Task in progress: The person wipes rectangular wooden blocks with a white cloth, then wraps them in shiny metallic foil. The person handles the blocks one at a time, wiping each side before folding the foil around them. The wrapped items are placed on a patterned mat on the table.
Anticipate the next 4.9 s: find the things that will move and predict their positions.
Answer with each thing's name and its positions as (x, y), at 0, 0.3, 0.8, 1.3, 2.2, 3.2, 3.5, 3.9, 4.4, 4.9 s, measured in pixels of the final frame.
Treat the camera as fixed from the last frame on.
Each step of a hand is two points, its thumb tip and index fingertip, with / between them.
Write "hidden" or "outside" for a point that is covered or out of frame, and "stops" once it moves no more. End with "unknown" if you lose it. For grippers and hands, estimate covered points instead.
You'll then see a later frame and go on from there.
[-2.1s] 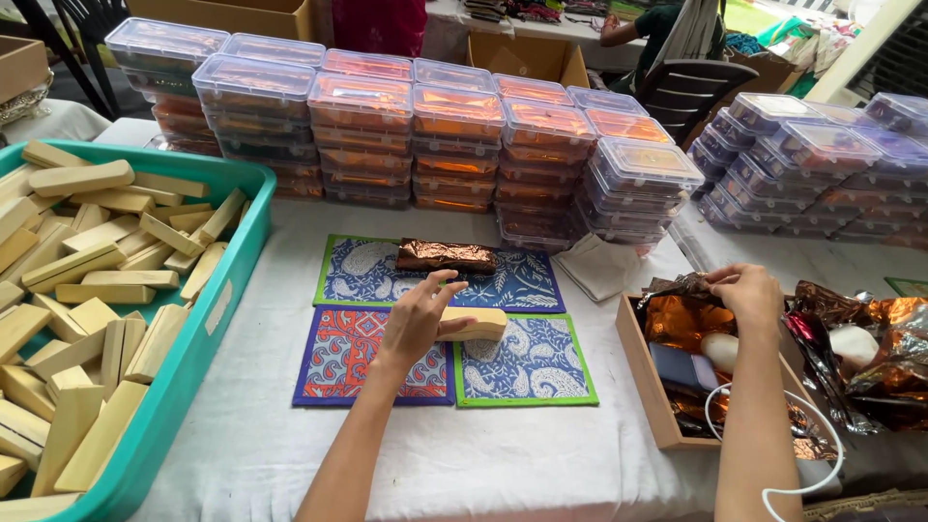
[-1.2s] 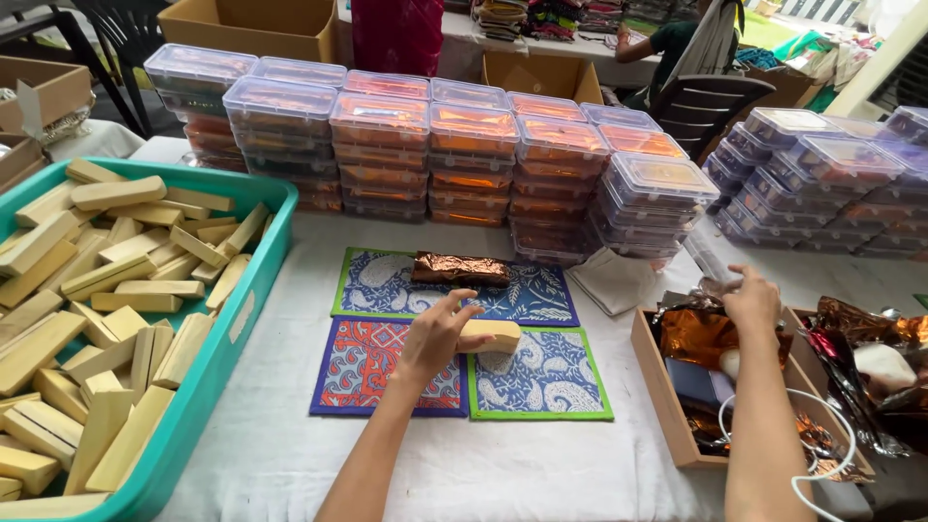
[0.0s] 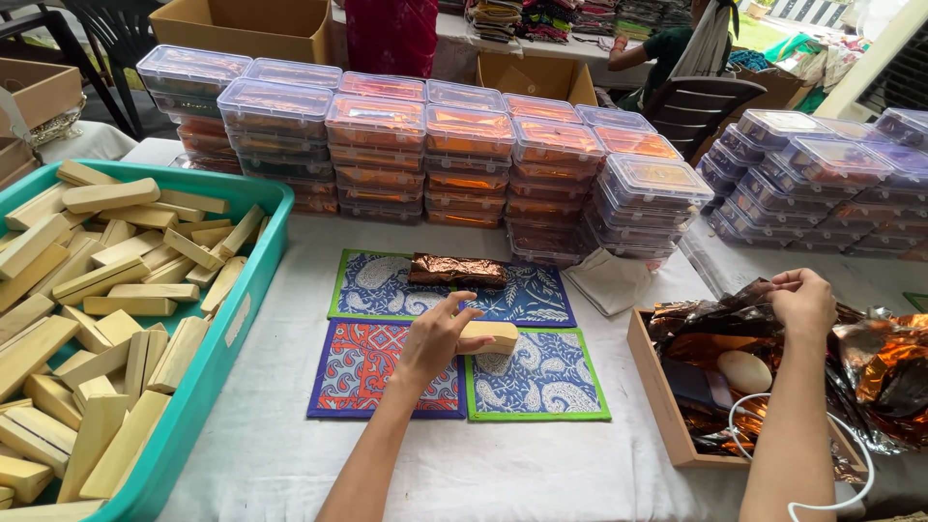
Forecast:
copper and silver foil sheet: hidden hidden hidden hidden (728, 294) (753, 298) (735, 239) (576, 164) (430, 319) (485, 249)
left hand: (493, 340)/(474, 314) (493, 337)/(476, 311) (531, 311)/(518, 291) (712, 330)/(697, 285) (716, 294)/(716, 278) (745, 269)/(740, 270) (760, 207)/(758, 202) (618, 237)/(615, 231) (521, 313)/(517, 306) (473, 271)/(477, 291)
right hand: (768, 293)/(777, 285) (758, 298)/(764, 287) (740, 303)/(745, 288) (739, 308)/(748, 301) (720, 318)/(729, 274) (733, 341)/(729, 332) (732, 338)/(724, 328) (658, 294)/(681, 250) (514, 289)/(518, 257) (551, 270)/(563, 253)

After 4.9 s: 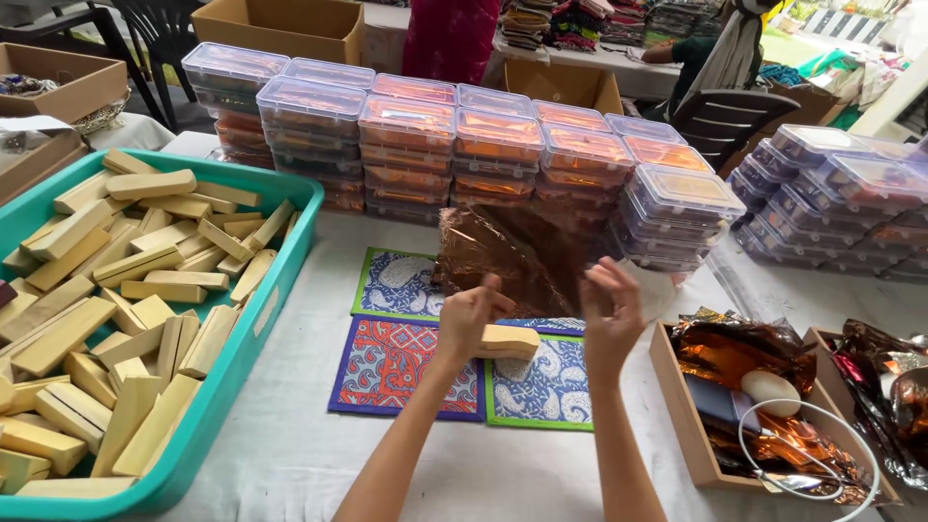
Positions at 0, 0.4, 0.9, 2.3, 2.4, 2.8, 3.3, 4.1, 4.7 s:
pale wooden block: (505, 342) (505, 342) (505, 342) (505, 342) (505, 342) (505, 342) (505, 342) (502, 338) (595, 280)
copper and silver foil sheet: (515, 261) (456, 293) (488, 298) (509, 283) (511, 282) (504, 283) (508, 268) (442, 272) (505, 295)
left hand: (502, 283)/(504, 303) (404, 258)/(451, 261) (479, 284)/(473, 278) (490, 296)/(460, 267) (494, 295)/(469, 261) (522, 305)/(509, 276) (513, 325)/(524, 293) (486, 293)/(480, 272) (520, 362)/(517, 334)
right hand: (582, 287)/(596, 270) (488, 336)/(478, 326) (556, 286)/(552, 273) (565, 290)/(540, 292) (544, 296)/(545, 299) (535, 310)/(556, 285) (550, 301)/(550, 289) (508, 362)/(506, 329) (583, 292)/(610, 279)

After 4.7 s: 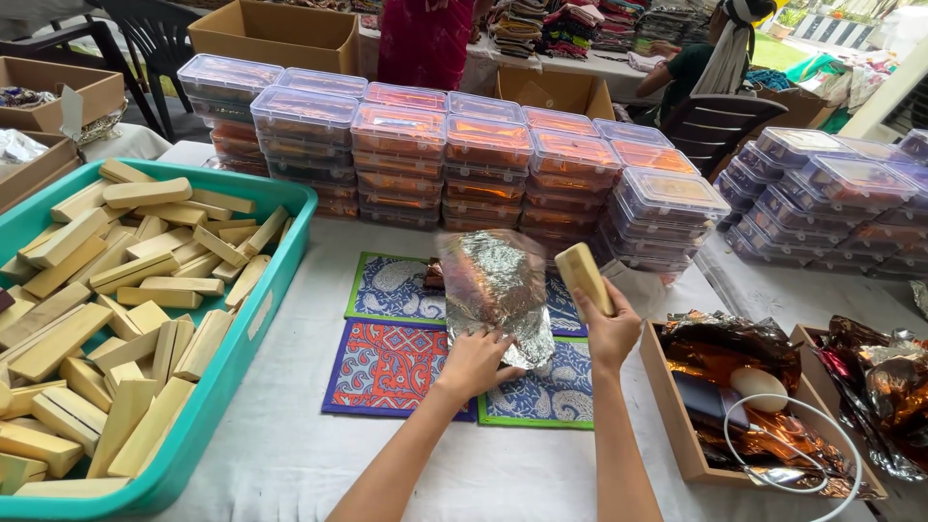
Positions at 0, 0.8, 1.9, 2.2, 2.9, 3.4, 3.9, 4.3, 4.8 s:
pale wooden block: (584, 281) (523, 316) (513, 346) stops
left hand: (513, 364)/(509, 336) (513, 349)/(499, 342) (499, 366)/(500, 332) (495, 384)/(479, 291) (510, 380)/(492, 355) (504, 377)/(498, 368) (510, 386)/(499, 343) (493, 364)/(489, 340) (492, 363)/(488, 343)
right hand: (574, 293)/(600, 280) (524, 328)/(530, 306) (521, 369)/(516, 332) (519, 368)/(515, 332) (524, 371)/(515, 336) (518, 370)/(516, 333) (522, 369)/(515, 332) (512, 392)/(507, 328) (535, 367)/(516, 334)

